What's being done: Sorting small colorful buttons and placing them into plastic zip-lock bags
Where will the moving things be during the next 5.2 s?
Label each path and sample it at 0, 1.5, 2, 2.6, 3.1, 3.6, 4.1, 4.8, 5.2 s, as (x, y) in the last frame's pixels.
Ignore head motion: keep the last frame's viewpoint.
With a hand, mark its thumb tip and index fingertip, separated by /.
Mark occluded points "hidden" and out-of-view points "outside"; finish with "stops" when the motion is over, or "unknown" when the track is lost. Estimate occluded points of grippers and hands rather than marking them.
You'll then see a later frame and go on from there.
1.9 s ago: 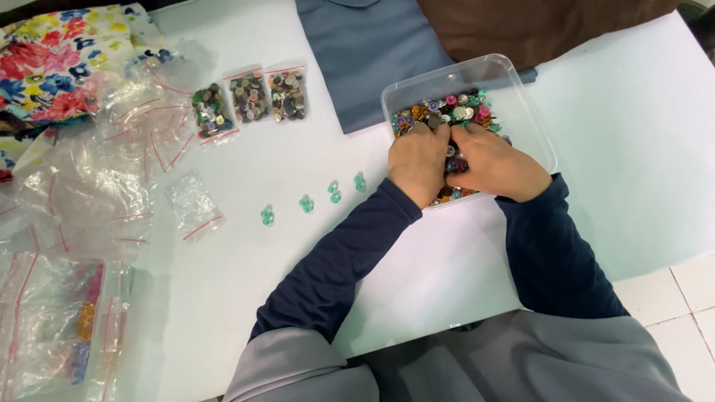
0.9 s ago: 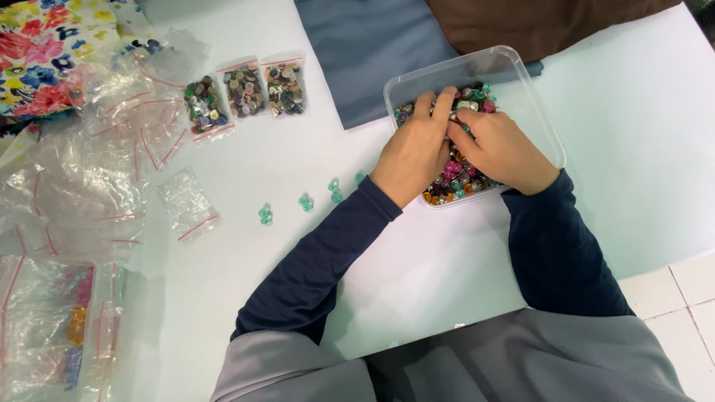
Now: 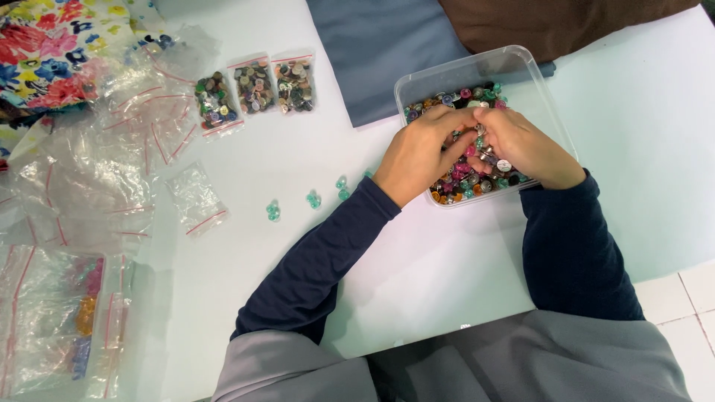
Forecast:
small clear zip-lock bag: (198, 200) (198, 200) (198, 200) (198, 200) (198, 200) (198, 200) (184, 213) (265, 250) (254, 254)
pair of teal buttons: hidden (425, 151) (252, 212) (243, 233) (246, 232) (240, 232) (226, 220) stops
left hand: (473, 134)/(475, 122) (437, 134)/(426, 143) (260, 211)/(254, 204) (254, 235)/(247, 228) (253, 233)/(245, 226) (226, 237)/(213, 219) (196, 218)/(184, 207) (279, 256)/(257, 238) (206, 218)/(228, 201)
right hand: (481, 111)/(473, 147) (480, 100)/(468, 79) (364, 242)/(360, 226) (252, 233)/(247, 227) (258, 226)/(253, 223) (259, 230)/(251, 220) (264, 218)/(255, 214) (268, 248)/(270, 238) (272, 240)/(265, 234)

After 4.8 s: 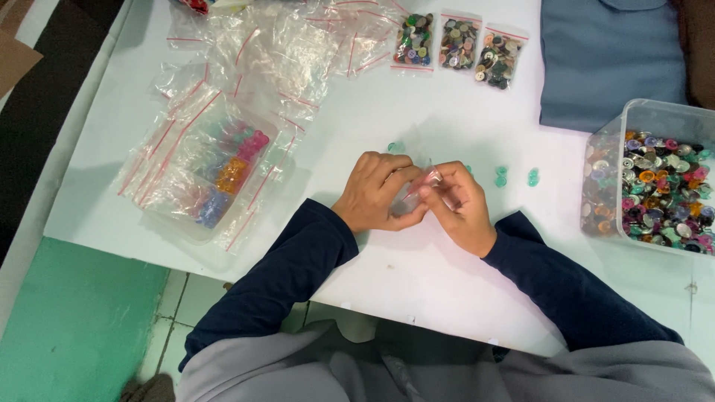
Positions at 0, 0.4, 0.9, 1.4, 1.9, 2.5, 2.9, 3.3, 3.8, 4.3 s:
small clear zip-lock bag: (413, 190) (396, 189) (399, 196) (391, 190) (408, 197) (404, 181) (403, 193) (398, 201) (353, 141) (359, 141)
left hand: (430, 201)/(421, 175) (379, 135)/(396, 131) (413, 160)/(421, 168) (405, 150)/(408, 158) (395, 151)/(419, 157) (418, 164)/(422, 160) (422, 179)/(423, 164) (408, 166)/(412, 182) (331, 102)/(377, 101) (336, 101)/(384, 106)
right hand: (421, 189)/(428, 181) (425, 184)/(422, 176) (421, 178)/(434, 163) (419, 190)/(440, 169) (433, 173)/(435, 171) (434, 170)/(441, 153) (429, 174)/(429, 167) (435, 178)/(437, 181) (425, 172)/(428, 151) (394, 152)/(385, 150)

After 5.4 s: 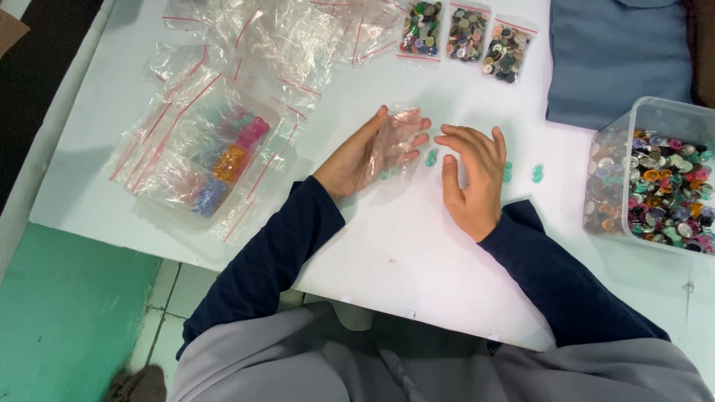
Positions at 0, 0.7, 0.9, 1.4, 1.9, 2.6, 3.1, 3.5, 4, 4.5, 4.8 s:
small clear zip-lock bag: (393, 147) (403, 158) (431, 189) (444, 194) (424, 155) (447, 188) (444, 175) (433, 161) (450, 192) (456, 195) (451, 173)
pair of teal buttons: (389, 173) (395, 185) (415, 212) (427, 216) hidden hidden hidden hidden hidden hidden hidden
pair of teal buttons: (431, 157) (452, 176) (507, 166) (484, 170) (424, 178) hidden hidden hidden hidden hidden hidden
pair of teal buttons: (475, 168) (475, 168) (475, 168) (475, 168) (475, 168) (509, 162) (434, 194) hidden hidden hidden hidden
pair of teal buttons: (507, 172) (507, 172) (507, 172) (507, 172) (507, 172) (507, 172) (507, 172) (506, 175) (507, 161) (489, 179) hidden
left hand: (384, 104)/(422, 116) (394, 112)/(435, 129) (438, 145)/(470, 174) (460, 157)/(480, 184) (413, 113)/(452, 122) (456, 152)/(484, 173) (443, 136)/(478, 156) (426, 119)/(464, 132) (461, 163)/(486, 174) (460, 174)/(478, 172) (448, 143)/(476, 146)
right hand: (448, 154)/(437, 137) (452, 178)/(450, 167) (503, 171)/(506, 156) (486, 174)/(485, 153) (468, 175)/(471, 154) (507, 170)/(517, 155) (532, 156)/(520, 141) (503, 178)/(500, 169) (510, 169)/(516, 155) (501, 167)/(498, 160) (554, 150)/(542, 133)

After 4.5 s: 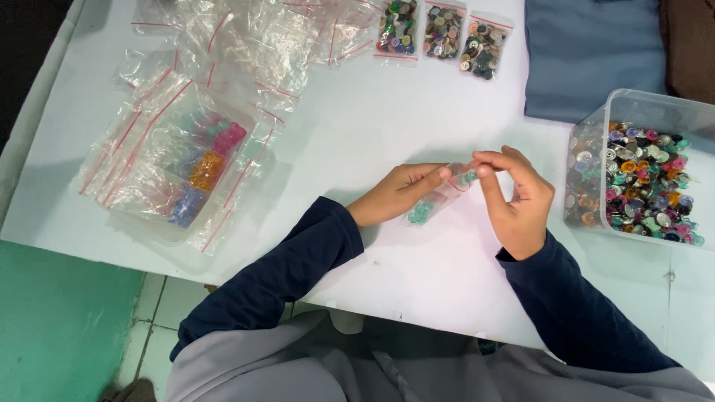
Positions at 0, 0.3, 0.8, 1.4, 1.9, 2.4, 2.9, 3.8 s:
small clear zip-lock bag: (438, 193) (431, 172) (396, 153) (350, 117) (477, 238) (474, 235) (426, 177) (440, 189)
single teal button: hidden (469, 136) (382, 104) (382, 104) (382, 104) (437, 138) (499, 176) hidden
left hand: (441, 173)/(459, 170) (426, 142)/(454, 144) (384, 115)/(418, 119) (318, 83)/(361, 77) (481, 216)/(511, 224) (483, 208)/(513, 220) (421, 138)/(457, 154) (433, 151)/(470, 163)
right hand: (479, 164)/(476, 157) (532, 145)/(519, 129) (443, 175)/(439, 153) (370, 153)/(364, 111) (366, 159)/(366, 118) (366, 216)/(358, 196) (496, 179)/(499, 171) (523, 173)/(521, 148)

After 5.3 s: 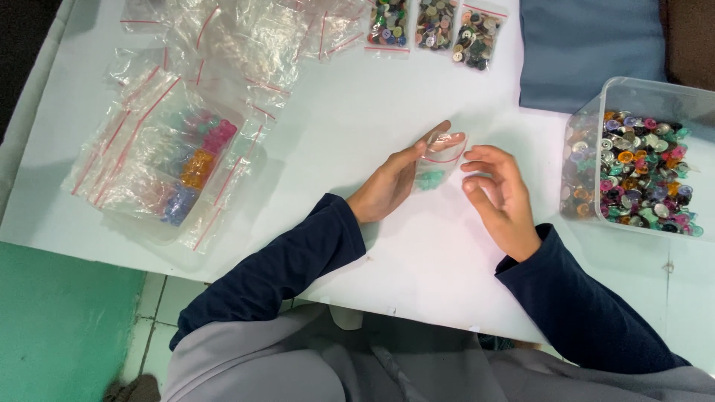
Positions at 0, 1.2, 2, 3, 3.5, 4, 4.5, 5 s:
small clear zip-lock bag: (438, 163) (464, 149) (466, 138) (451, 152) (459, 147) (468, 136) (484, 150) (480, 159)
left hand: (420, 142)/(441, 122) (450, 182)/(449, 170) (449, 182)/(446, 168) (449, 184)/(444, 179) (457, 187)/(451, 178) (451, 178)/(448, 173) (457, 193)/(457, 182) (455, 182)/(459, 176)
right hand: (467, 182)/(477, 148) (467, 182)/(467, 170) (482, 178)/(475, 159) (469, 183)/(465, 167) (468, 185)/(468, 162) (482, 174)/(475, 153) (477, 176)/(472, 165) (467, 183)/(466, 171)

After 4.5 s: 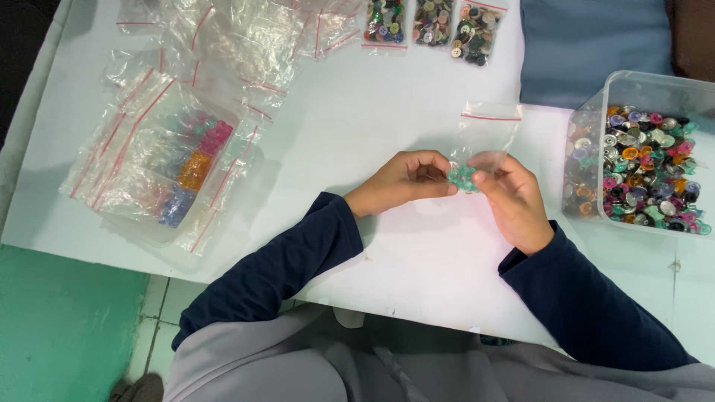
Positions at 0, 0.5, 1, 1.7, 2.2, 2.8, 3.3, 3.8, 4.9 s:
small clear zip-lock bag: (483, 146) (479, 156) (474, 158) (472, 146) (464, 152) (455, 150) (464, 148) (459, 152) (457, 180)
left hand: (455, 191)/(456, 180) (454, 180)/(457, 173) (454, 189)/(454, 175) (452, 178)/(459, 158) (456, 180)/(455, 174) (450, 181)/(450, 177) (447, 173)/(451, 172) (450, 176)/(453, 170) (450, 178)/(458, 173)
right hand: (477, 173)/(471, 162) (466, 180)/(465, 168) (467, 177)/(465, 176) (458, 188)/(468, 160) (455, 190)/(460, 174) (457, 189)/(461, 172) (488, 169)/(475, 168) stops

